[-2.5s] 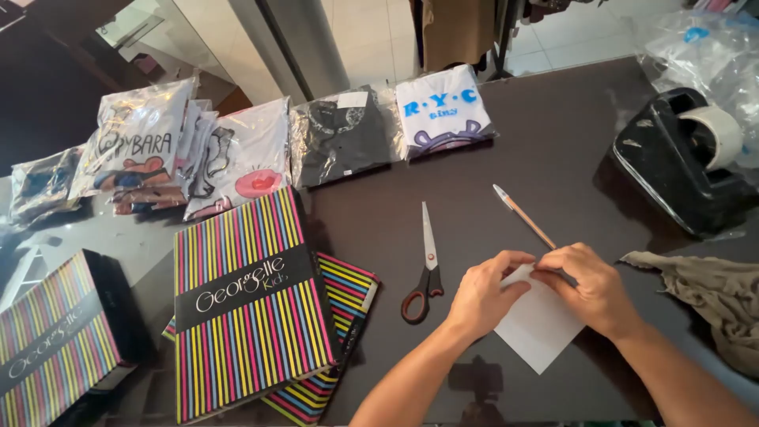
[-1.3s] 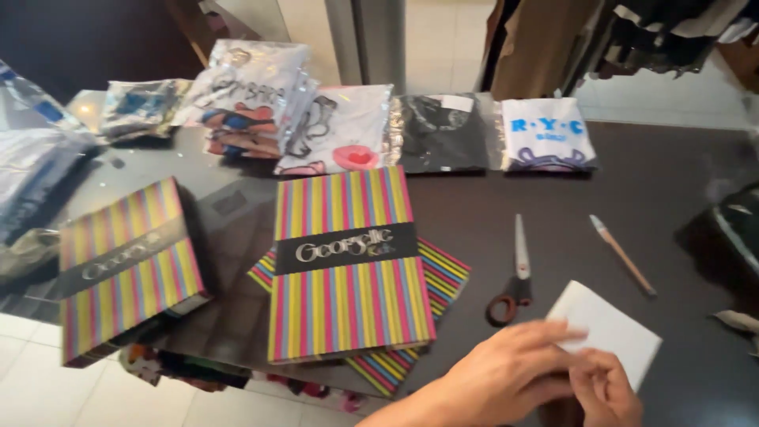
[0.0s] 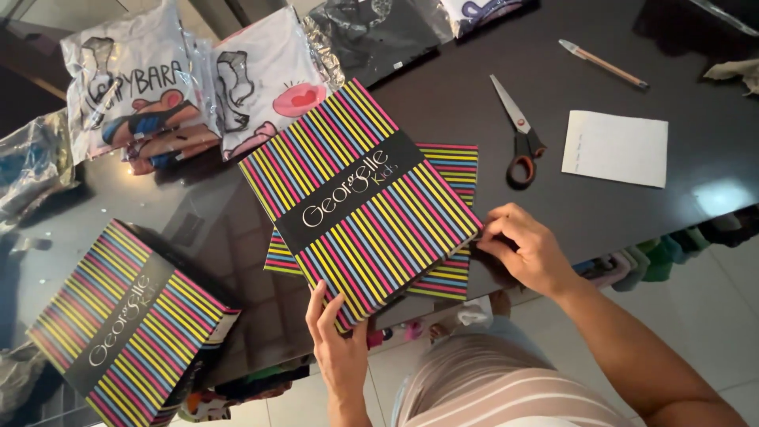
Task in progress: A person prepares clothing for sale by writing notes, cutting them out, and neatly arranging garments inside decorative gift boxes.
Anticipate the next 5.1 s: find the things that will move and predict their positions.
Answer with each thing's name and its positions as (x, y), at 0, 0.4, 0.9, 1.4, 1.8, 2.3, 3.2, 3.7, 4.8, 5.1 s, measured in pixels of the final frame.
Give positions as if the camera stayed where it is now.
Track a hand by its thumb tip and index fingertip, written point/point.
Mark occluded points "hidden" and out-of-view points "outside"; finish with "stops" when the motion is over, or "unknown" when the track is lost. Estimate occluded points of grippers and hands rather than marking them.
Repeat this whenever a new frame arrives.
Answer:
striped Georgette Kids gift box: (359, 202) (359, 202) (372, 195) (262, 239) (104, 333) stops
striped Georgette Kids box lid: (421, 237) (421, 237) (421, 237) (421, 237) (381, 211) (376, 211) (370, 203) (366, 202) (445, 122) (439, 128)
black gift box tray: hidden hidden hidden hidden (399, 279) (402, 248) (383, 235) (377, 231) stops
left hand: (364, 314)/(341, 298) (363, 314)/(340, 297) (368, 311)/(356, 301) (262, 377)/(241, 382) outside (342, 308)/(320, 285) (303, 292)/(276, 267) (324, 299)/(292, 260) (377, 289)/(386, 252) (381, 288)/(385, 252)
right hand: (482, 242)/(488, 241) (478, 240)/(484, 238) (492, 231)/(509, 218) (485, 190)/(488, 182) (432, 167)/(440, 144) (466, 197)/(458, 183) (472, 195)/(455, 183) (463, 192)/(449, 183) (547, 164)/(529, 141) (540, 164)/(521, 140)

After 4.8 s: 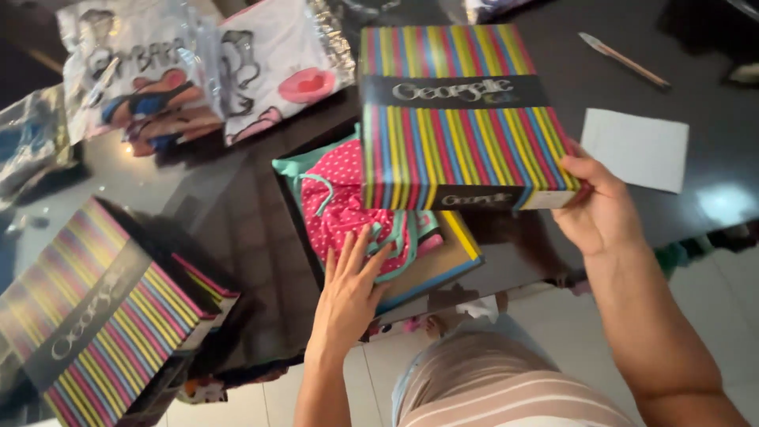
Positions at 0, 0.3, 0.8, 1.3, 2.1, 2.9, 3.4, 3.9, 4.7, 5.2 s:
striped Georgette Kids box lid: (460, 113) (456, 118) (449, 119) (529, 96) (558, 92) hidden hidden hidden (394, 211) (395, 208)
pink polka-dot shorts: (353, 208) (354, 211) (352, 213) (322, 183) (319, 161) (376, 219) (386, 230) stops
mint green child's top: (306, 166) (306, 166) (306, 166) (306, 166) (306, 166) (366, 154) (368, 187) (360, 168) stops
left hand: (381, 282)/(392, 245) (385, 281)/(390, 245) (357, 284)/(392, 248) (284, 184)/(289, 189) (273, 148)/(274, 163) (363, 204)/(322, 152) (363, 207)/(371, 190) (337, 201)/(309, 164) (414, 341)/(381, 305) (411, 336)/(374, 310)
right hand: (564, 161)/(546, 136) (557, 161)/(538, 134) (560, 163)/(539, 137) (640, 154)/(628, 134) (663, 168)/(647, 148) unknown

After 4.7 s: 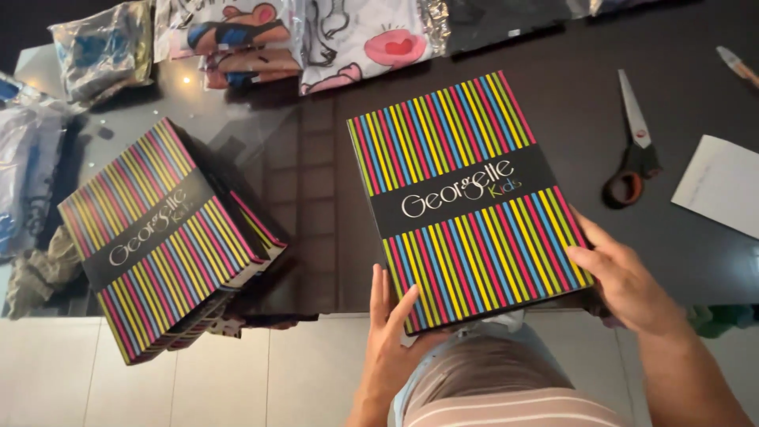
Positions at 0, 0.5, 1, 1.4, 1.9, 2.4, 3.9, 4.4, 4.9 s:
striped Georgette Kids box lid: (467, 198) (473, 195) (464, 203) (640, 113) (705, 87) (690, 95) hidden (694, 25) (694, 25)
pink polka-dot shorts: (449, 215) (449, 215) (449, 215) (449, 215) (448, 206) (395, 114) (477, 254) stops
pink scrunchie with black brand card: (438, 198) (438, 198) (438, 198) (438, 198) (438, 198) (438, 198) (438, 198) (451, 191) (458, 197)
left hand: (442, 334)/(419, 289) (443, 328)/(417, 294) (437, 339)/(387, 308) (394, 262)/(325, 228) (446, 271)/(469, 256) (359, 107)/(364, 112) (507, 267)/(536, 227) (450, 184)/(430, 157) (450, 183)/(452, 183)
right hand: (573, 247)/(560, 206) (585, 239)/(572, 200) (570, 260)/(563, 210) (700, 155)/(664, 111) outside outside/(747, 148) unknown

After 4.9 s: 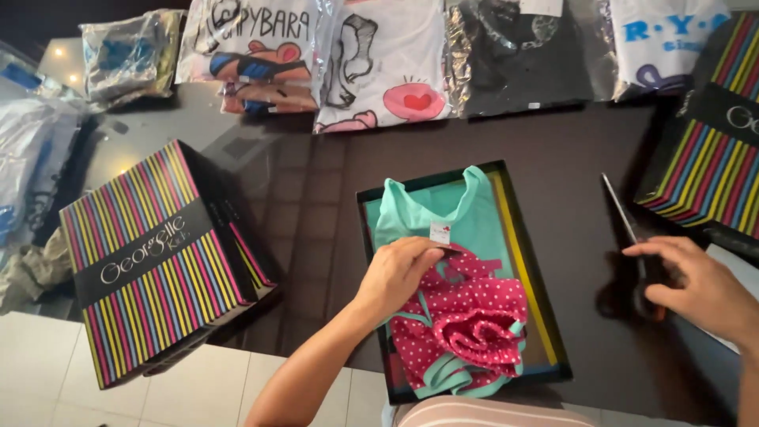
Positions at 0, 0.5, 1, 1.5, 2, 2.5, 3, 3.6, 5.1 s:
black and red scissors: (634, 249) (637, 264) (591, 279) (582, 284) (556, 283) (526, 233) (533, 261) (527, 273) (497, 255)
small barcode clothing tag: hidden hidden (441, 222) (441, 224) (441, 185) (440, 210) (446, 226) (450, 227) (452, 219)
left hand: (443, 257)/(447, 253) (438, 244)/(439, 227) (441, 233)/(446, 215) (421, 224)/(445, 218) (417, 182)/(415, 182) (428, 209)/(428, 205) (433, 227)/(429, 222) (438, 230)/(441, 229) (422, 233)/(431, 229)
right hand: (654, 296)/(628, 259) (645, 319)/(658, 275) (602, 332)/(569, 272) (603, 332)/(568, 275) (546, 336)/(543, 252) (515, 281)/(532, 205) (536, 321)/(536, 233) (531, 326)/(527, 244) (522, 309)/(495, 239)

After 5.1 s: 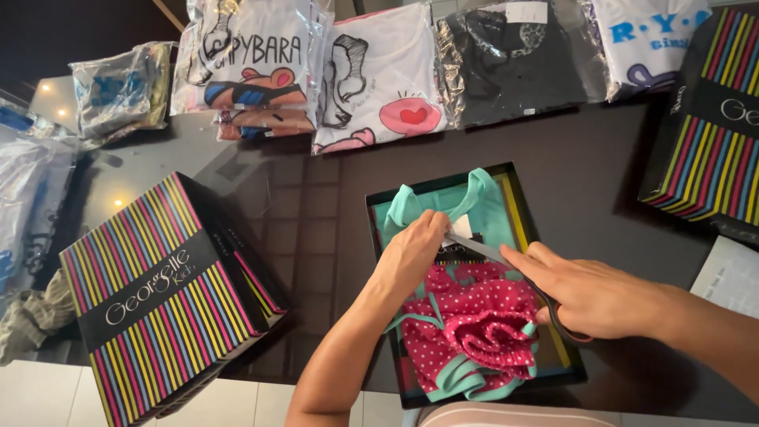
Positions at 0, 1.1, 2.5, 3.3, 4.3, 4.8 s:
black and red scissors: (510, 263) (509, 258) (616, 209) stops
small barcode clothing tag: (458, 228) (464, 229) (453, 226) (593, 293) outside hidden
left hand: (429, 244)/(438, 240) (430, 235)/(444, 230) (451, 225)/(450, 226) (572, 281)/(576, 277) unknown
right hand: (538, 315)/(504, 245) (558, 288)/(496, 237) (467, 234)/(465, 231) (633, 305)/(645, 281) outside outside

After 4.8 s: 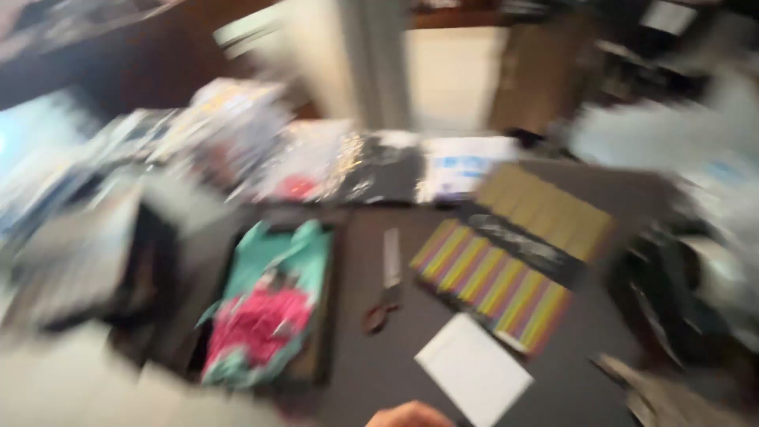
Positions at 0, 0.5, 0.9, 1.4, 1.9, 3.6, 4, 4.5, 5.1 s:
striped Georgette Kids box lid: (512, 251) (512, 251) (512, 251) (512, 251) (512, 251) (405, 217) (249, 184) stops
pink polka-dot shorts: (255, 332) (255, 332) (255, 332) (261, 337) (265, 339) (267, 310) (293, 323) (268, 334) (272, 335)
mint green child's top: (279, 263) (279, 263) (279, 263) (279, 263) (283, 266) (260, 244) (273, 245) (280, 269) (279, 267)
pink scrunchie with black brand card: (256, 286) (256, 286) (256, 286) (282, 289) (291, 295) stops
right hand: (718, 223)/(726, 210) (366, 391)/(367, 313) (307, 307)/(299, 296) (310, 279)/(306, 285) (293, 284)/(295, 255) (465, 258)/(471, 236) (334, 257)/(335, 239) (316, 269)/(332, 238) (393, 235)/(403, 209)

